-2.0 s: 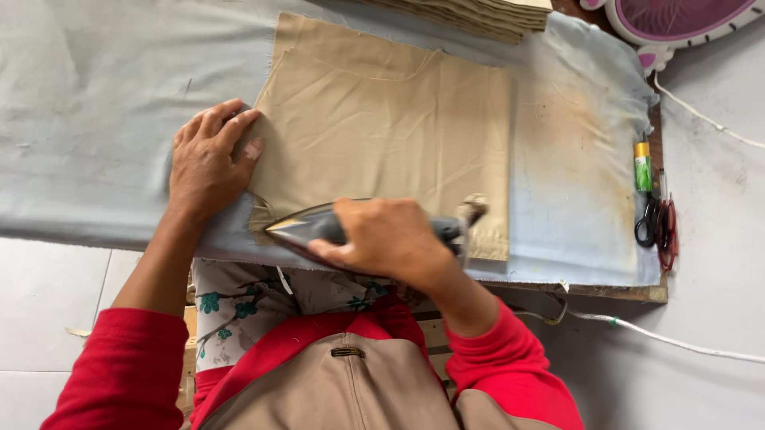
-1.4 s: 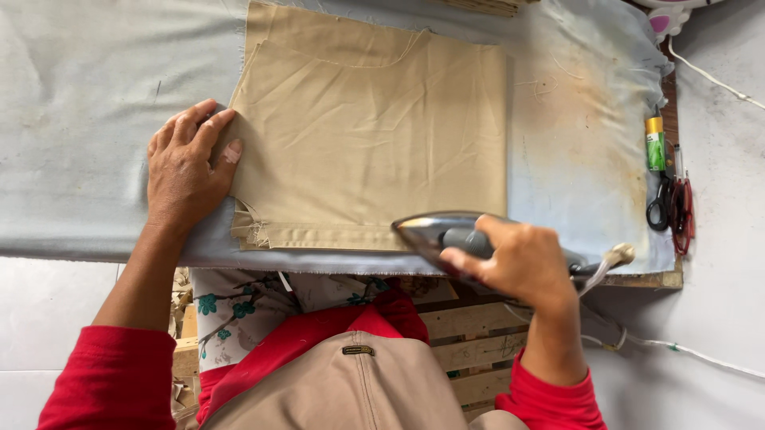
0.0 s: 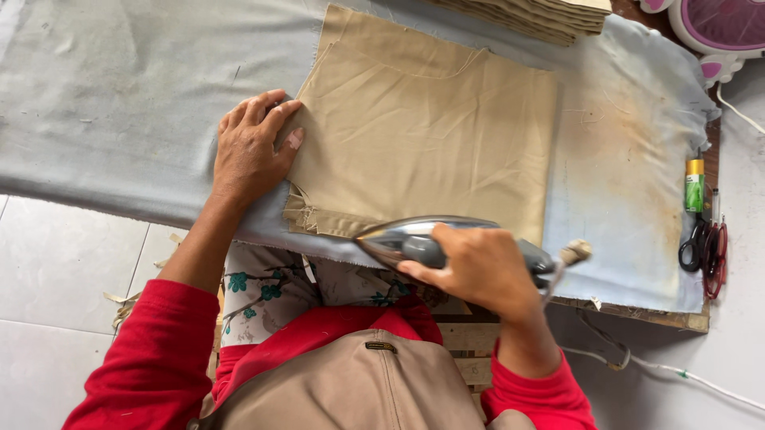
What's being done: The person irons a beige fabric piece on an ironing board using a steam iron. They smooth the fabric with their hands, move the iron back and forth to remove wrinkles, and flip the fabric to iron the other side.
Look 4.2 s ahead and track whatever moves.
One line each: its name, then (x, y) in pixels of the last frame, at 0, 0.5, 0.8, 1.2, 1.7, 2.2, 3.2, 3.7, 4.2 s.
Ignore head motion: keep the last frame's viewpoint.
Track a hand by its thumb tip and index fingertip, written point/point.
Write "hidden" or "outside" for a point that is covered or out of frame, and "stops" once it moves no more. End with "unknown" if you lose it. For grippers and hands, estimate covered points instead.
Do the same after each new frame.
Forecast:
steam iron: (449, 252) (460, 254) (436, 246) (424, 239) (514, 263) (525, 265) (497, 263) (407, 242) (417, 246)
right hand: (404, 277)/(437, 254) (423, 269)/(452, 245) (394, 262)/(426, 237) (384, 251)/(416, 226) (488, 257)/(517, 249) (503, 255)/(530, 247) (468, 266)/(492, 257) (366, 264)/(392, 231) (376, 266)/(404, 235)

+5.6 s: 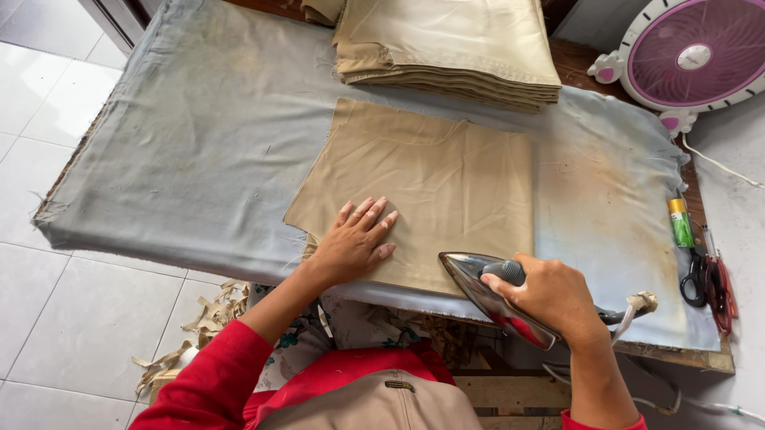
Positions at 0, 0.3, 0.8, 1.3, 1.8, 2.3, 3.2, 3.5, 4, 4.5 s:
steam iron: (516, 296) (524, 271) (505, 228) (465, 221) (454, 170) (449, 154) (450, 210) (387, 178) (419, 262) (390, 275)
left hand: (394, 256)/(397, 225) (382, 248)/(384, 220) (342, 231)/(348, 207) (342, 233)/(347, 210) (341, 228)/(346, 212) (339, 223)/(346, 212) (329, 217)/(338, 217) (303, 202)/(321, 201) (288, 200)/(306, 196) (298, 197)/(321, 204)
right hand: (489, 286)/(517, 282) (494, 263)/(519, 259) (481, 207)/(508, 202) (441, 208)/(463, 196) (428, 149)/(454, 140) (426, 128)/(458, 128) (424, 206)/(448, 194) (355, 163)/(382, 154) (389, 260)/(420, 241) (366, 276)/(399, 260)

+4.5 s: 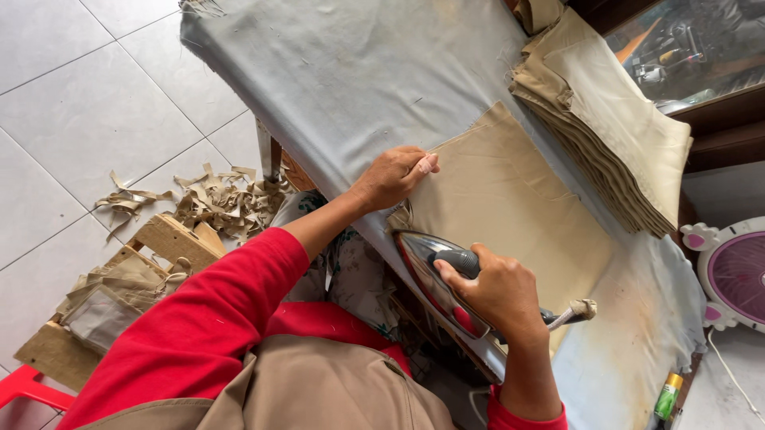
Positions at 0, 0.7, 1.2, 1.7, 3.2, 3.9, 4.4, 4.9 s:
steam iron: (460, 284) (485, 292) (495, 280) (478, 272) (458, 276) (466, 290) (494, 338) (457, 285)
left hand: (434, 164)/(437, 181) (478, 244)/(488, 255) unknown
right hand: (442, 271)/(473, 276) (459, 262)/(488, 265) (465, 259)/(494, 267) (466, 255)/(490, 269) (432, 273)/(462, 261) (438, 287)/(470, 282) (465, 336)/(497, 330) (423, 278)/(453, 277)

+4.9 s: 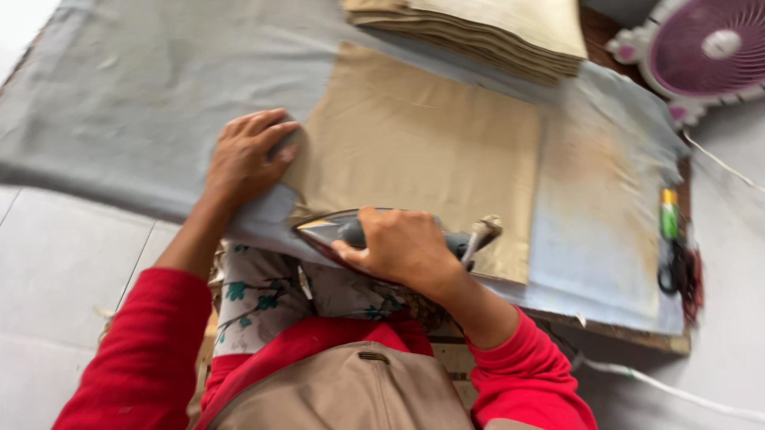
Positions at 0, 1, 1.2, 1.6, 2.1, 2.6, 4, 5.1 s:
steam iron: (380, 244) (512, 233) (534, 167) (509, 175) (501, 133) (459, 187) (366, 183) (418, 242)
left hand: (293, 160)/(296, 132) (292, 161)/(294, 133) (291, 158)/(294, 129) (291, 160)/(292, 133) (286, 158)/(288, 134) (291, 160)/(291, 135) (268, 138)/(275, 128) (274, 144)/(280, 130)
right hand: (340, 259)/(376, 237) (488, 212)/(519, 216) (521, 136)/(548, 141) (494, 138)/(520, 148) (485, 95)/(511, 105) (429, 173)/(457, 170) (328, 172)/(364, 159) (389, 242)/(423, 222)

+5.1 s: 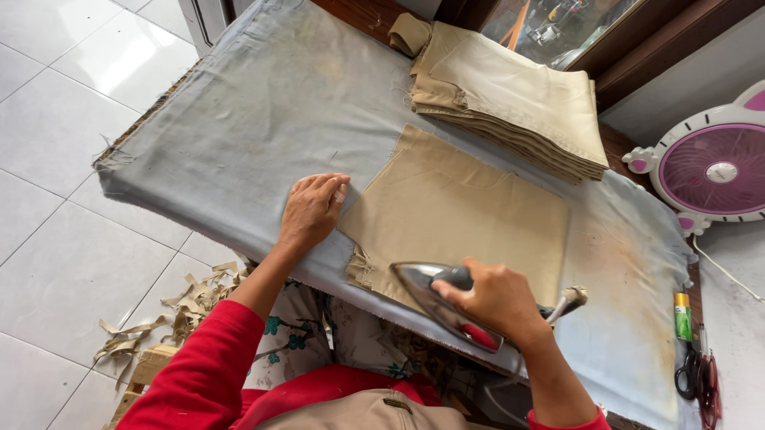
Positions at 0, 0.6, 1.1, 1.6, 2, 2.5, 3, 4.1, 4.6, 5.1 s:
steam iron: (459, 302) (441, 175) (447, 193) (527, 216) (481, 295) (429, 302) (548, 327) (548, 223) (539, 234) (537, 220)
right hand: (434, 298)/(464, 285) (423, 142)/(452, 142) (432, 161)/(458, 163) (522, 182)/(546, 194) (459, 289)/(476, 276) (404, 311)/(426, 289) (527, 301)/(550, 310) (547, 191)/(568, 200) (534, 199)/(554, 209) (535, 184)/(551, 195)

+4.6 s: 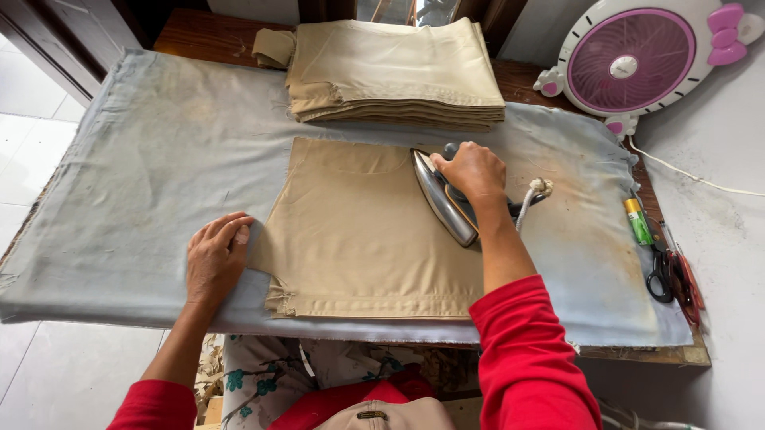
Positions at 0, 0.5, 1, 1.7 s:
steam iron: (455, 196) (450, 182) (453, 208) (433, 260)
right hand: (434, 164)/(462, 165) (430, 149)/(456, 153) (426, 179)/(454, 180) (408, 259)/(426, 231)

